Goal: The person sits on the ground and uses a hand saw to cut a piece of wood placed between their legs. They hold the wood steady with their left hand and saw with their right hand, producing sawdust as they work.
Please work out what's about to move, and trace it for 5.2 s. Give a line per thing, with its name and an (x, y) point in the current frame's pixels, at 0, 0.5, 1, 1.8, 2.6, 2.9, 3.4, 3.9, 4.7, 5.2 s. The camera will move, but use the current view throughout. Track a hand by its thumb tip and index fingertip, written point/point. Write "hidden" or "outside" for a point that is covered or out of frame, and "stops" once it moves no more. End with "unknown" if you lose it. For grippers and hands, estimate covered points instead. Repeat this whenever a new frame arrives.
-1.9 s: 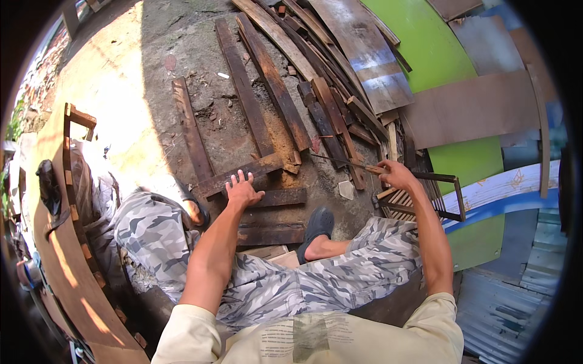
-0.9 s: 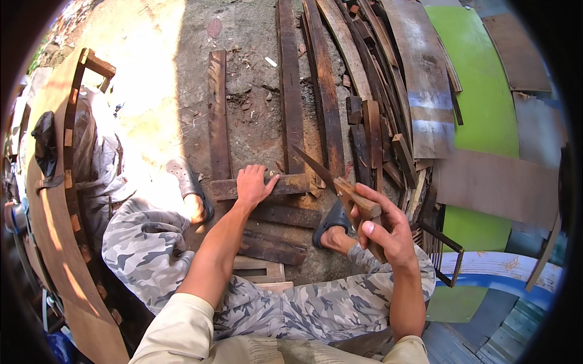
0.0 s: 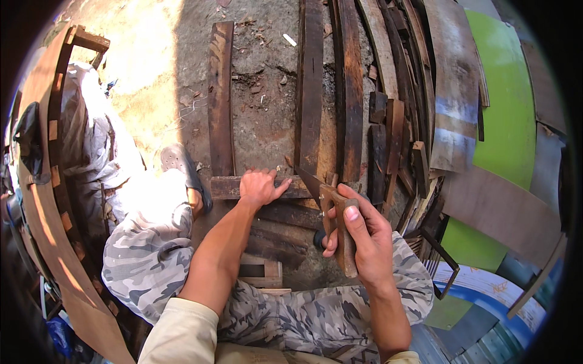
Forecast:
hand saw with wooden handle: (328, 202) (324, 206) (326, 196) (397, 205) (392, 245) (360, 242) (252, 221) (216, 201) (218, 186) (222, 169)
short brown wood piece: (262, 187) (262, 187) (264, 187) (266, 188) (261, 178) (273, 179) (261, 180) (261, 183) (270, 179) (272, 175)
left hand: (288, 181)/(271, 176) (288, 182)/(271, 177) (289, 181)/(273, 176) (290, 182)/(272, 174) (227, 172)/(198, 163) (239, 175)/(216, 161) (238, 176)/(218, 166) (239, 175)/(221, 165) stops
right hand: (350, 207)/(340, 188) (346, 210)/(336, 193) (342, 181)/(335, 175) (462, 230)/(434, 195) (426, 253)/(412, 217) (401, 249)/(384, 217) (271, 200)/(260, 189) (203, 161)/(204, 175) (205, 129)/(205, 155) (212, 108)/(207, 139)

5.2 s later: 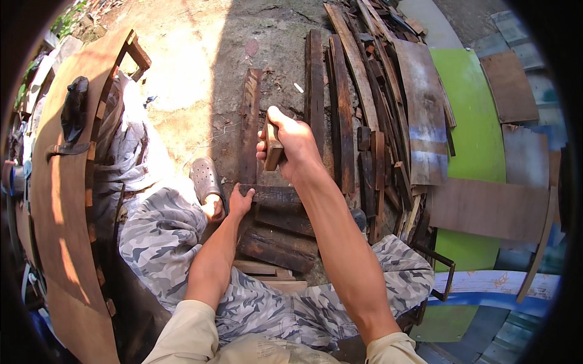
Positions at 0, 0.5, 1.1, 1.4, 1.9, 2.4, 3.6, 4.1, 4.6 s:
hand saw with wooden handle: (271, 147) (305, 157) (393, 239) (401, 236) (401, 235) (399, 237) (389, 230) (368, 227) (378, 228)
short brown wood piece: (281, 195) (278, 190) (272, 188) (273, 194) (281, 190) (279, 190) (285, 188) (279, 181) (291, 186)
left hand: (253, 190)/(237, 183) (250, 186)/(231, 181) (265, 170)/(273, 190) (268, 183)/(268, 194) (276, 189)/(281, 186) (274, 190)/(278, 189) (275, 182)/(279, 185) (272, 168)/(270, 182) (299, 189)/(298, 173)
right hand: (272, 107)/(263, 127) (324, 114)/(306, 130) (419, 250)/(408, 235) (425, 246)/(415, 231) (422, 246)/(415, 230) (417, 248)/(411, 234) (402, 249)/(399, 230) (380, 249)/(377, 229) (381, 251)/(385, 227)

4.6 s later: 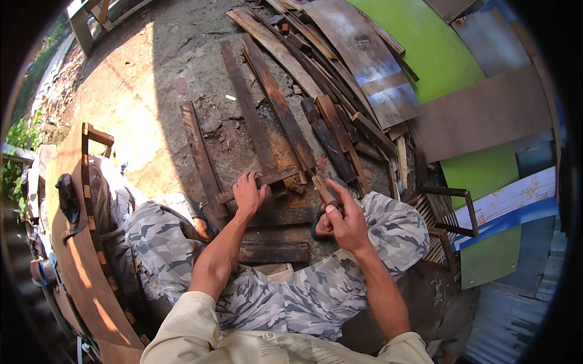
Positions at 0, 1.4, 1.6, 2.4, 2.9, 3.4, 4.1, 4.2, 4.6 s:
hand saw with wooden handle: (319, 187) (326, 180) (323, 177) (331, 174) (328, 184) (317, 204) (304, 221) (304, 221) (309, 222)
short brown wood piece: (259, 184) (262, 195) (262, 195) (261, 186) (259, 178) (267, 179) (274, 188) stops
medium-length dark wooden plank: (200, 157) (199, 157) (199, 155) (201, 141) stops
left hand: (263, 184)/(255, 170) (225, 200)/(214, 200) (225, 197)/(215, 198) (266, 201)/(260, 178) (263, 205)/(263, 180) (280, 177)/(265, 169) (283, 178)/(272, 177) (283, 179)/(272, 176) (284, 177)/(269, 172)
right hand: (332, 207)/(330, 182) (344, 207)/(343, 182) (342, 205)/(342, 180) (342, 199)/(344, 173) (339, 204)/(336, 182) (325, 232)/(326, 207) (311, 259)/(317, 232) (309, 256)/(319, 231) (312, 252)/(323, 235)

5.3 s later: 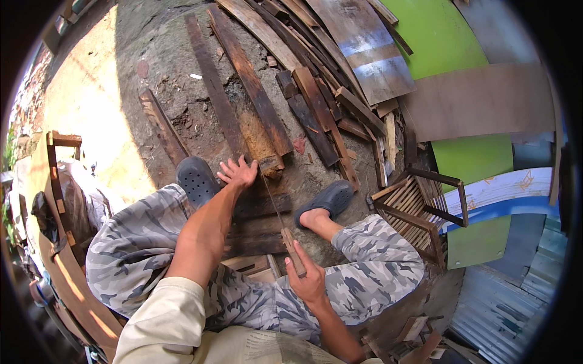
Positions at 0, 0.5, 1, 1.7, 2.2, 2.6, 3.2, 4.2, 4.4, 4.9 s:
hand saw with wooden handle: (283, 227) (275, 209) (274, 206) (265, 178) (267, 183) (277, 212) (279, 212) (276, 206) (272, 197) (281, 217)
right hand: (288, 261)/(296, 241) (278, 239)/(285, 219) (278, 235)/(284, 215) (270, 204)/(274, 185) (275, 211)/(276, 188) (283, 245)/(287, 217) (286, 247)/(289, 219) (286, 241)/(288, 211) (282, 228)/(283, 200) (293, 256)/(294, 230)

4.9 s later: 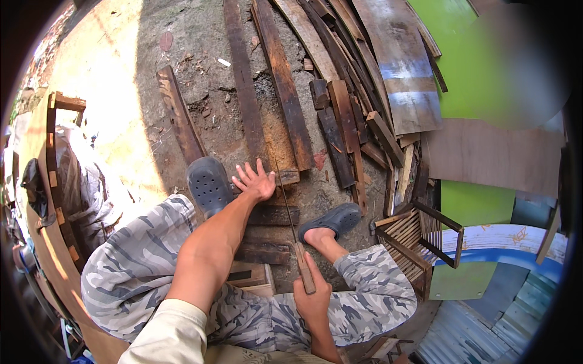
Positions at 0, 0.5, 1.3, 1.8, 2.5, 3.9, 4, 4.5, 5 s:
hand saw with wooden handle: (295, 238) (296, 239) (287, 200) (292, 224) (286, 174) (297, 250) (306, 264) (339, 276) (322, 276)
right hand: (301, 279)/(306, 254) (302, 281)/(309, 254) (289, 233)/(296, 209) (297, 259)/(302, 233) (287, 200)/(294, 178) (300, 285)/(309, 260) (310, 305)/(320, 279) (332, 317)/(349, 298) (317, 312)/(336, 290)

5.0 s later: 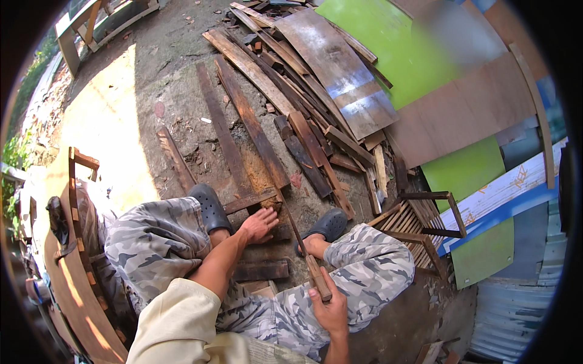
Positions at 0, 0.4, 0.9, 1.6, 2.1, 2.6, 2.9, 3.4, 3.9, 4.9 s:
hand saw with wooden handle: (306, 255) (290, 245) (279, 227) (270, 202) (271, 211) (274, 216) (275, 225) (270, 210) (270, 201) (309, 253)
left hand: (270, 237)/(279, 219) (261, 214)/(253, 195) (269, 227)/(254, 195) (271, 224)/(256, 194) (272, 227)/(255, 195) (270, 227)/(253, 195) (268, 226)/(250, 196) (268, 227)/(251, 197) (271, 226)/(253, 197) (290, 241)/(294, 231)
right hand: (310, 290)/(324, 268) (293, 277)/(305, 258) (281, 251)/(290, 233) (276, 225)/(280, 206) (276, 236)/(279, 216) (279, 242)/(283, 220) (283, 254)/(285, 230) (276, 234)/(280, 213) (274, 225)/(278, 205) (316, 290)/(326, 266)

